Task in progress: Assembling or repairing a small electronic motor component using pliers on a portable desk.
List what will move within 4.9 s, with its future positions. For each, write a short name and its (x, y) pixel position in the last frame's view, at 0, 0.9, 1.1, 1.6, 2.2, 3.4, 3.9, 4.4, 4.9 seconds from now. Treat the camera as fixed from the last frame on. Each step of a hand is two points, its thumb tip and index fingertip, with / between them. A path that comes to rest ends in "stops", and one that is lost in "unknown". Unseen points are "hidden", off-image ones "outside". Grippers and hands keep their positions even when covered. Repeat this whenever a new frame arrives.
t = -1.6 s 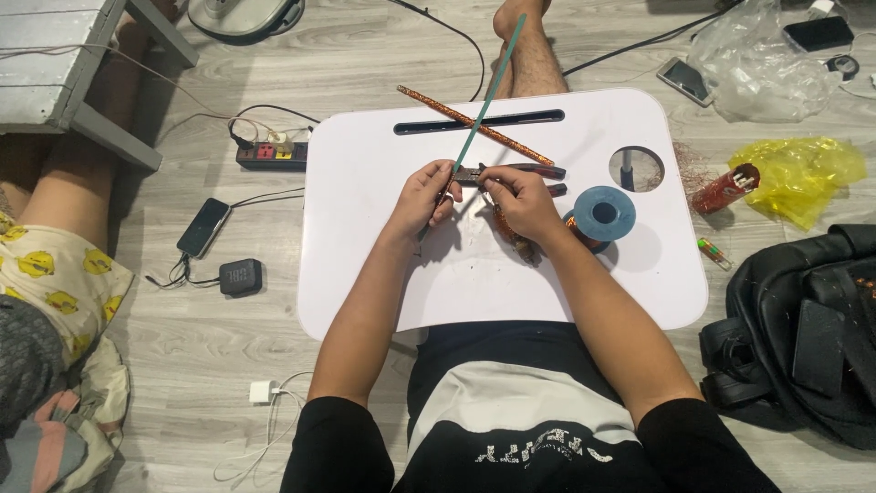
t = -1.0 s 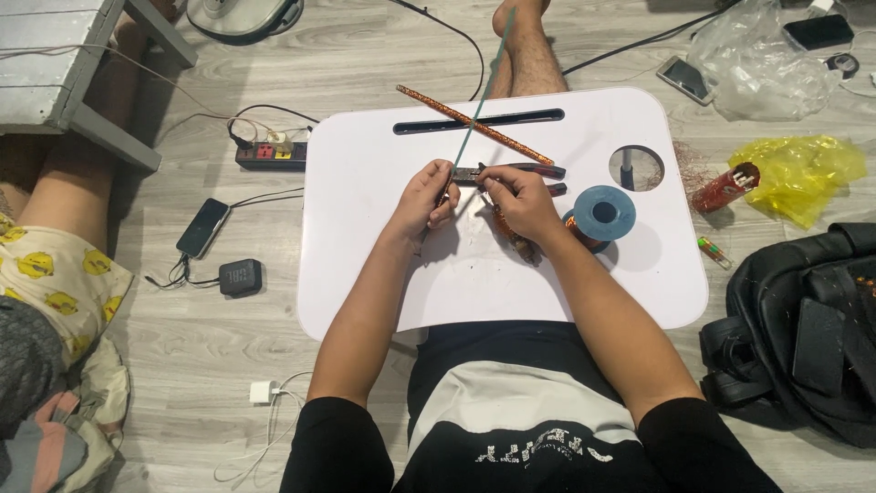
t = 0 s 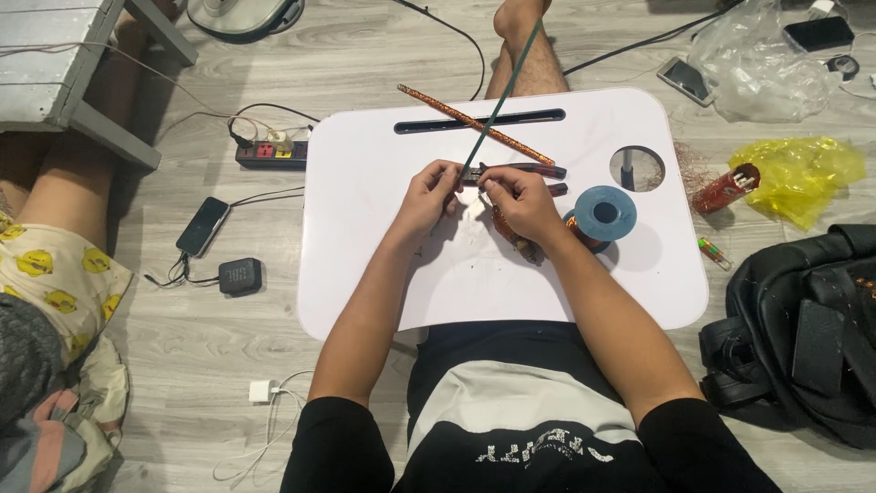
green hacksaw blade: (483, 133) (486, 142) (492, 139) (488, 130) (495, 137) (493, 150) (494, 156) stops
left hand: (451, 167)/(464, 173) (463, 179)/(475, 180) (468, 183)/(476, 183) (461, 177)/(476, 179) (459, 179)/(474, 183) (469, 193)/(475, 192) stops
right hand: (488, 183)/(478, 182) (485, 186)/(477, 183) (485, 187)/(477, 185) (478, 189)/(478, 191) (482, 202)/(477, 193) (482, 204)/(494, 198) (483, 203)/(500, 204) stops

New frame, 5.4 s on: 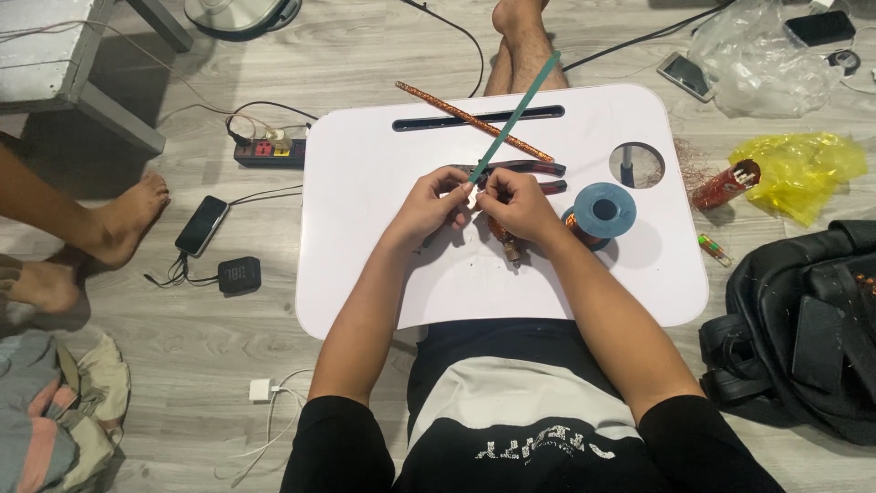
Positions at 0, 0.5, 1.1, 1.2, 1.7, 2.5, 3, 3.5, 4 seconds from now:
right hand: (477, 200)/(493, 206) (479, 205)/(497, 208) (481, 210)/(506, 211) (481, 210)/(506, 212) (481, 200)/(503, 210) (476, 195)/(480, 192) (478, 203)/(474, 201) stops

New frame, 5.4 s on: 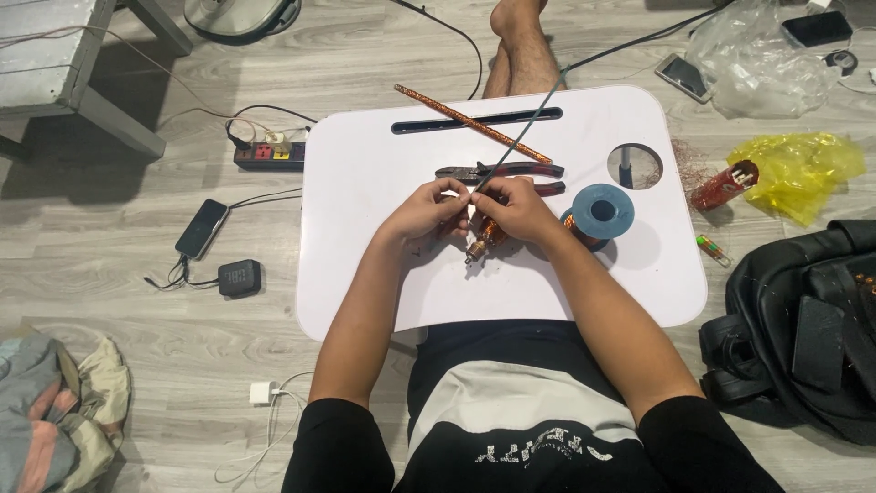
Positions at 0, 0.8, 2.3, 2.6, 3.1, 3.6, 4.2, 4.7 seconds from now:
right hand: (473, 197)/(479, 209) (472, 207)/(474, 213) (471, 212)/(496, 202) (473, 213)/(498, 203) (471, 213)/(498, 202) (473, 212)/(497, 202) (472, 215)/(494, 203) (475, 212)/(487, 201)

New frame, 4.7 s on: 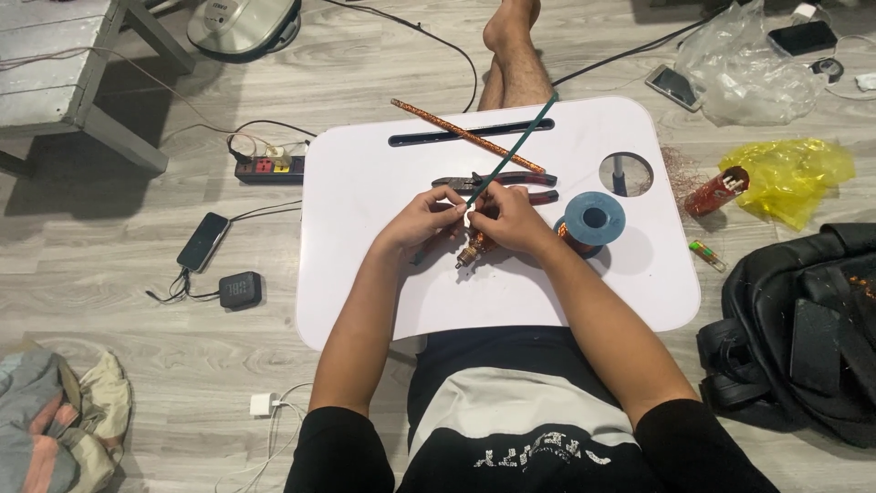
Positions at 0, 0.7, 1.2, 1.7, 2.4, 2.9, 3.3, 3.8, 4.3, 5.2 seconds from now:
green hacksaw blade: (489, 179) (491, 182) (489, 176) (488, 178) (480, 193) (474, 195) (475, 190) stops
right hand: (472, 220)/(483, 209) (473, 220)/(477, 211) (462, 219)/(468, 224) (470, 224)/(470, 221) (469, 228)/(481, 231) (469, 230)/(478, 230) stops

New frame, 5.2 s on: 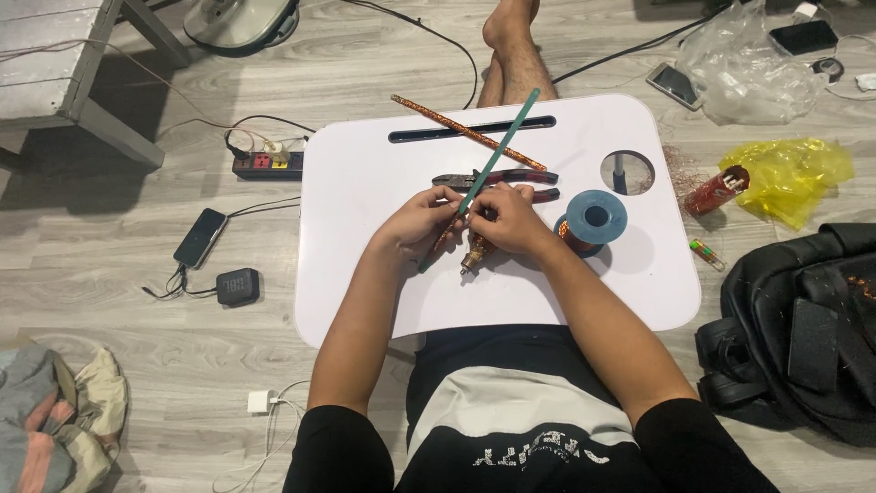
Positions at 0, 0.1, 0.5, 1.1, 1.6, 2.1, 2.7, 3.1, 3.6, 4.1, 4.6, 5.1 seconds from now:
right hand: (468, 218)/(475, 222) (468, 219)/(474, 221) (465, 219)/(474, 221) (465, 218)/(477, 225) (467, 218)/(475, 217) (468, 216)/(476, 212) (468, 210)/(472, 214) (470, 214)/(470, 215) (468, 212)/(468, 211) stops

